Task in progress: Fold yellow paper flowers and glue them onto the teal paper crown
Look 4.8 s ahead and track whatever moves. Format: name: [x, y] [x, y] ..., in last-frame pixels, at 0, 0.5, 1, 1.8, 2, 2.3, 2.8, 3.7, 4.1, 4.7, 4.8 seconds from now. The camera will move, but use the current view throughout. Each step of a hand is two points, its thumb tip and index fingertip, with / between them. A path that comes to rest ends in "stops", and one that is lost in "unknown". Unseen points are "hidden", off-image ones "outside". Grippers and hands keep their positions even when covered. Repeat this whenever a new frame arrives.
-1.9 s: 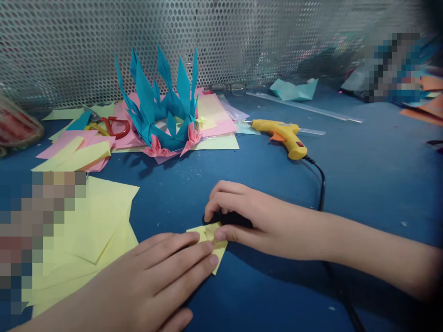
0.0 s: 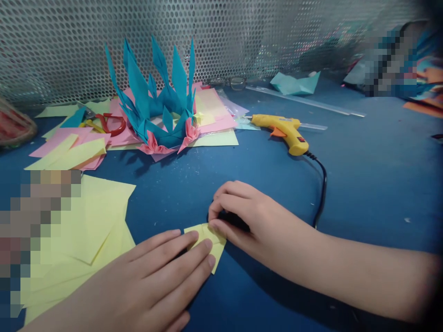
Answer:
small folded yellow paper: [208, 242] [208, 240] [209, 241] [209, 241] [209, 242] [209, 241] [211, 246] [205, 223] [202, 225] stops
left hand: [178, 287]/[217, 266] [181, 294]/[215, 269] [182, 289]/[218, 267] [181, 290]/[217, 267] [179, 286]/[217, 266] [177, 286]/[217, 269] [176, 281]/[217, 267] [165, 278]/[198, 248] [168, 273]/[199, 236] [166, 275]/[208, 247] [167, 274]/[210, 245]
right hand: [214, 216]/[214, 228] [217, 232]/[208, 219] [211, 228]/[209, 220] [212, 231]/[206, 212] [202, 223]/[208, 212] [199, 214]/[205, 204] [220, 267]/[205, 226] [222, 229]/[189, 208] [221, 210]/[209, 219] [202, 227]/[193, 213] [205, 226]/[189, 211]

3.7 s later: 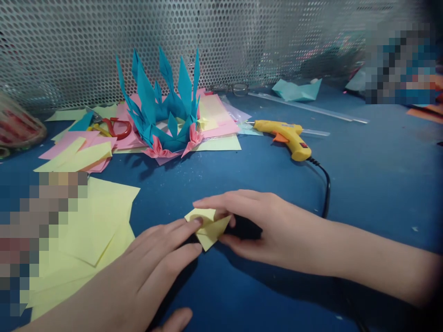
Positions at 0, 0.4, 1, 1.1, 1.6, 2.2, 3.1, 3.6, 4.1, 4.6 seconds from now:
small folded yellow paper: [208, 227] [206, 229] [208, 232] [208, 231] [212, 235] [213, 237] stops
left hand: [169, 282]/[202, 252] [171, 276]/[203, 240] [170, 279]/[212, 251] [171, 278]/[214, 249] [171, 291]/[219, 267] [189, 320]/[225, 281] [191, 324]/[227, 284] [190, 320]/[227, 282] stops
right hand: [226, 233]/[193, 211] [225, 214]/[213, 223] [207, 231]/[197, 217] [209, 229]/[193, 215] [225, 226]/[195, 214] [224, 220]/[202, 216] [212, 227]/[215, 237] [218, 222]/[208, 226] [216, 229]/[212, 237] [219, 230]/[220, 239]

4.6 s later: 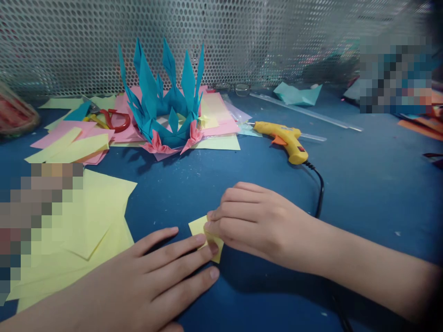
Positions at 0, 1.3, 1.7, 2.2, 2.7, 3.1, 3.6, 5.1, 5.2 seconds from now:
small folded yellow paper: [207, 236] [206, 234] [207, 233] [208, 233] [209, 236] [209, 236] [210, 239] [200, 237] [198, 239]
left hand: [179, 315]/[220, 278] [177, 313]/[219, 277] [173, 304]/[217, 275] [174, 304]/[217, 276] [176, 298]/[213, 263] [174, 297]/[214, 259] [173, 296]/[212, 252] [178, 283]/[214, 258] [179, 280]/[216, 269]
right hand: [215, 228]/[216, 236] [222, 239]/[213, 239] [233, 241]/[216, 248] [229, 231]/[212, 235] [224, 231]/[216, 231] [223, 229]/[222, 241] [223, 228]/[216, 235] [221, 228]/[207, 230] [213, 234]/[208, 234]

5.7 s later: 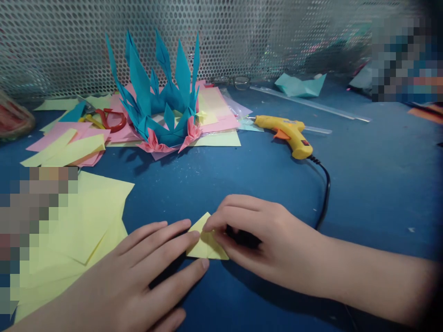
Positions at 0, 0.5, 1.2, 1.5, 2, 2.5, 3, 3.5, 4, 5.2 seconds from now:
left hand: [173, 282]/[206, 267] [168, 275]/[197, 259] [175, 280]/[196, 254] [173, 276]/[195, 259] [171, 277]/[193, 261] [164, 273]/[206, 254] [163, 274]/[207, 255] [166, 274]/[205, 249] [189, 284]/[203, 247] [160, 272]/[199, 255]
right hand: [220, 232]/[209, 240] [219, 237]/[208, 253] [216, 240]/[201, 243] [216, 243]/[203, 248] [212, 253]/[205, 253] [213, 246]/[220, 254] [214, 237]/[215, 251] [217, 234]/[217, 245] [211, 239]/[210, 253] [213, 258]/[216, 249]

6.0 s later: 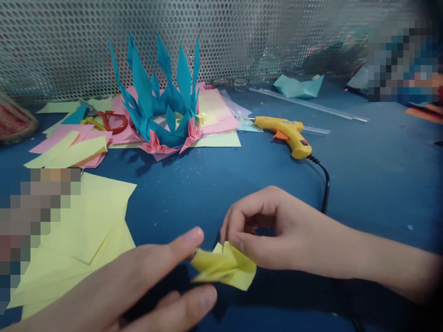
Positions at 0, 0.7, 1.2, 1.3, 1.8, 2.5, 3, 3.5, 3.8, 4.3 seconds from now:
small folded yellow paper: [225, 267] [216, 263] [211, 248] [212, 244] [211, 244] [212, 244] [213, 244] [213, 243] [212, 242] [209, 241]
right hand: [228, 252]/[234, 263] [216, 270]/[209, 234] [213, 229]/[207, 236] [212, 225]/[206, 229] [216, 233]/[208, 228] [213, 235]/[217, 234] [227, 224]/[220, 237] [233, 238]/[228, 245] [239, 239]/[230, 252] [235, 249]/[231, 258]

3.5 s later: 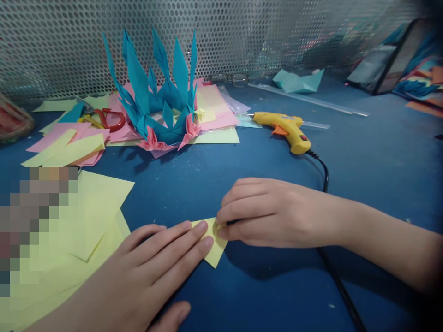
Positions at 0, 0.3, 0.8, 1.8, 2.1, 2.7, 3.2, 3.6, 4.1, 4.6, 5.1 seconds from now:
left hand: [171, 279]/[214, 243] [170, 281]/[217, 248] [167, 279]/[211, 246] [168, 277]/[216, 254] [170, 279]/[217, 267] [167, 281]/[212, 251] [167, 281]/[217, 262] stops
right hand: [231, 233]/[226, 241] [237, 234]/[229, 247] [233, 244]/[230, 253] [234, 238]/[220, 236] [227, 222]/[223, 220] [224, 219]/[219, 221] [231, 223]/[228, 228] [231, 225]/[224, 230] [228, 214]/[225, 228] [228, 217]/[228, 226] [232, 233]/[234, 234]

